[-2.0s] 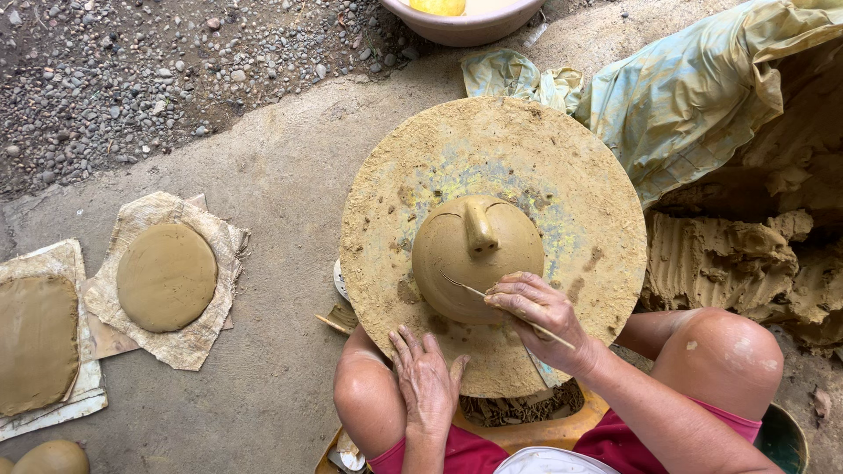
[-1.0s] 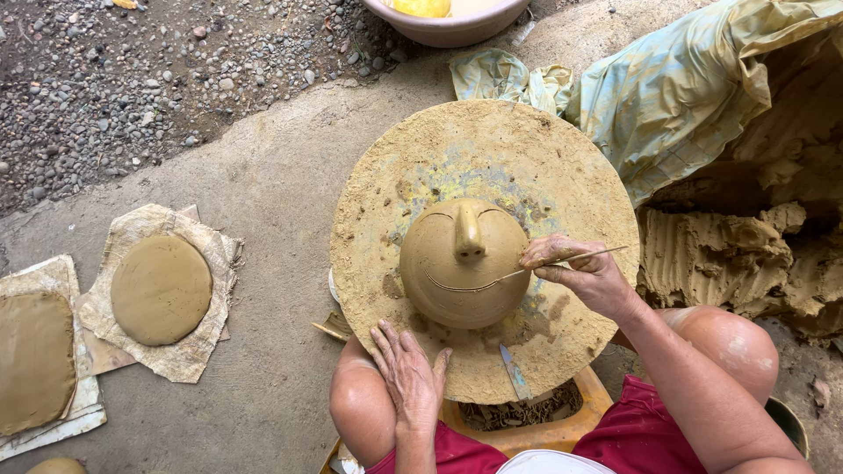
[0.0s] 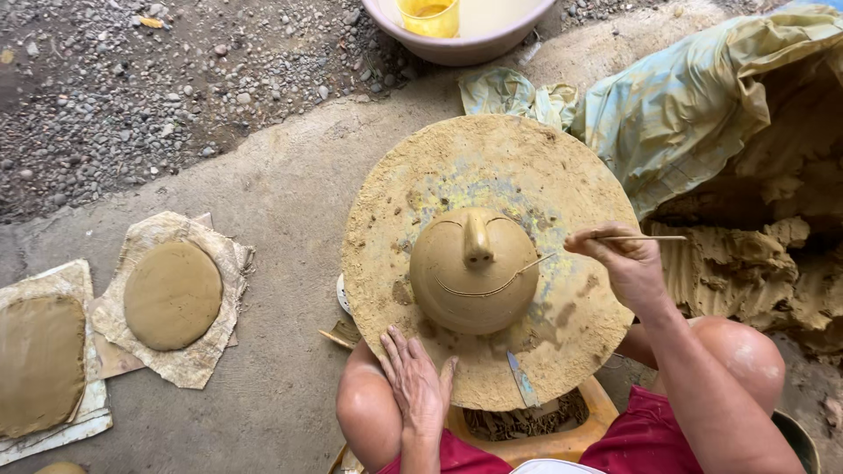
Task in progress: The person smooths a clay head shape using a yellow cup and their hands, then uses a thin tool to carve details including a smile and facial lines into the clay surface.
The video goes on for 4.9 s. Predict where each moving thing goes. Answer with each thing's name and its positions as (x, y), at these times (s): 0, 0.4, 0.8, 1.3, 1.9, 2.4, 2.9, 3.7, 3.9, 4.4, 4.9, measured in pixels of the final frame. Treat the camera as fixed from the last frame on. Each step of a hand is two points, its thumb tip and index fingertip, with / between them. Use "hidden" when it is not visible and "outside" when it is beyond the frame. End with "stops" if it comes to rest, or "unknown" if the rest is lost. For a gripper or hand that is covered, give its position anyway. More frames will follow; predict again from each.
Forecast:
thin wooden carving stick: (619, 238) (607, 255) (532, 243) (534, 247) (550, 272) (476, 311) (478, 307) (485, 311) (484, 313) stops
left hand: (455, 358)/(408, 337) (459, 358)/(417, 342) (465, 366)/(423, 344) (477, 377)/(437, 357) (476, 382)/(447, 350) (487, 381)/(439, 330) (492, 383)/(448, 334) (504, 380)/(453, 333) (525, 395)/(480, 341) (542, 413)/(494, 356) (519, 413)/(491, 351)
right hand: (585, 250)/(579, 245) (594, 269)/(594, 282) (612, 288)/(616, 296) (542, 263)/(523, 237) (538, 282)/(537, 270) (476, 325)/(476, 315) (476, 322)/(476, 312) (484, 327)/(484, 320) (486, 331)/(483, 320) (490, 332)/(488, 322) (494, 341)/(491, 322)

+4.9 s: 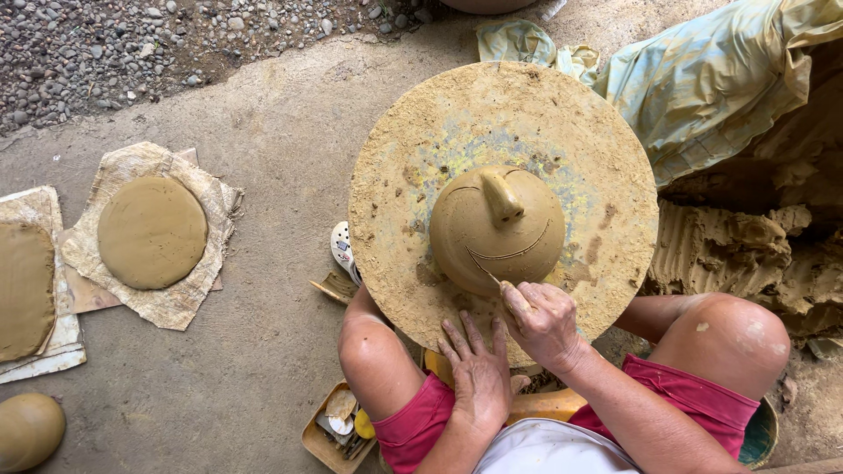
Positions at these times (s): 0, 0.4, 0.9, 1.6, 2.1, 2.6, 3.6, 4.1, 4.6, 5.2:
clay head with face: (497, 230) (497, 230) (497, 230) (497, 230) (497, 230) (497, 230) (497, 230) (497, 230) (490, 240) (552, 261)
round pottery turntable: (502, 215) (501, 214) (501, 215) (501, 215) (501, 218) (499, 219) (500, 218) (495, 210) (501, 238) (501, 238)
thin wooden carving stick: (497, 280) (498, 282) (498, 281) (503, 277) (502, 273) (509, 267) (528, 240) (542, 232) (554, 201) (584, 181)
left hand: (515, 377)/(493, 315) (516, 369)/(482, 315) (497, 351)/(462, 321) (498, 359)/(468, 306) (484, 345)/(450, 302) (474, 338)/(443, 295) (457, 323)/(428, 289) (460, 321)/(429, 286) (392, 212)/(412, 192) (341, 255)/(381, 161)
right hand: (503, 304)/(504, 285) (509, 295)/(510, 287) (514, 302)/(507, 283) (527, 294)/(513, 276) (524, 285)/(514, 271) (535, 273)/(519, 260) (544, 244)/(534, 234) (559, 222)/(555, 227) (556, 203)/(551, 202) (668, 88)/(646, 55)

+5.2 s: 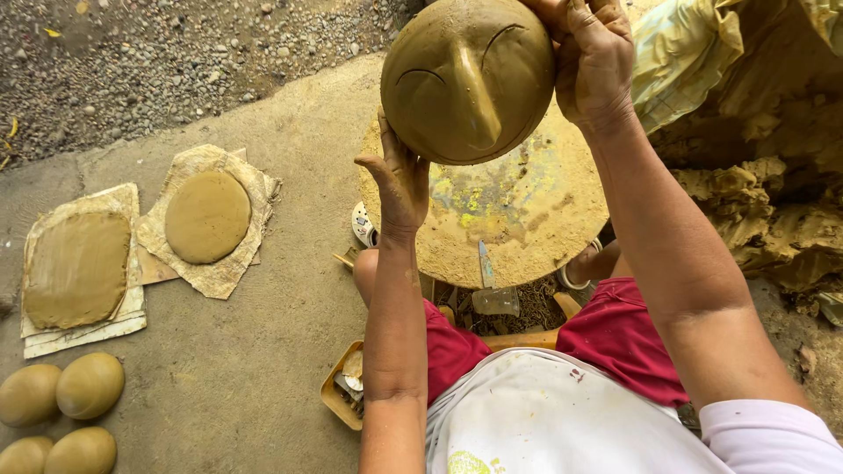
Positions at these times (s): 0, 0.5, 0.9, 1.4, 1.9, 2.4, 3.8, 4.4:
clay head with face: (468, 79) (483, 95) (483, 97) (481, 109) (483, 198) (485, 185) (493, 195) (493, 195)
round pottery turntable: (487, 165) (487, 165) (487, 165) (487, 165) (487, 165) (487, 165) (489, 191) (490, 189)
thin wooden carving stick: (559, 122) (575, 71) outside (576, 12) (533, 147) (536, 145) (541, 240) (512, 232)
left hand: (355, 160)/(387, 104) (350, 164)/(380, 99) (354, 163)/(378, 96) (358, 173)/(376, 117) (405, 202)/(420, 196) (416, 201)/(424, 191) (479, 320)/(451, 281) (470, 299)/(429, 244)
right hand: (575, 2)/outside outside (602, 7)/outside (582, 26)/(572, 23) (537, 153)/(531, 152) (538, 153)/(533, 153) (538, 249)/(530, 231) (522, 235)/(524, 223)

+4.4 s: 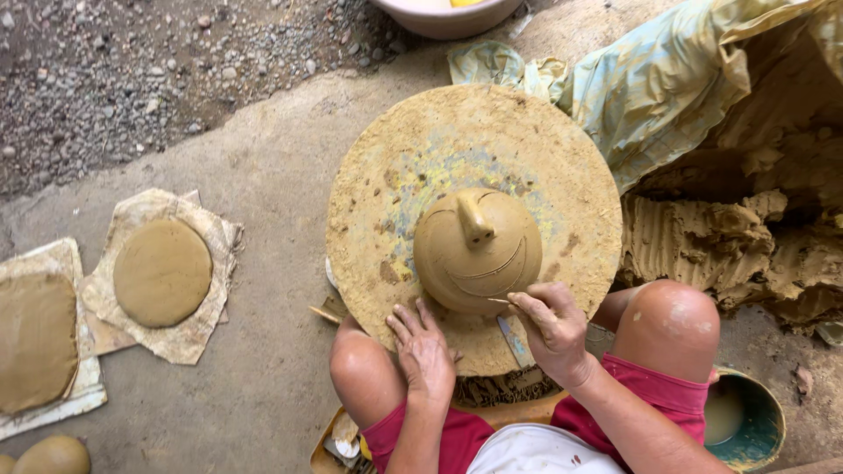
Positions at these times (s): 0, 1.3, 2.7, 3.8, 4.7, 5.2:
thin wooden carving stick: (502, 302) (535, 243) (494, 303) (501, 291) stops
left hand: (459, 354)/(411, 299) (447, 356)/(408, 289) (460, 363)/(413, 302) (479, 368)/(431, 307) stops
right hand: (513, 304)/(514, 293) (544, 250)/(536, 239) (504, 313)/(504, 298) (506, 308)/(505, 290) (505, 308)/(504, 287) (508, 315)/(507, 295)

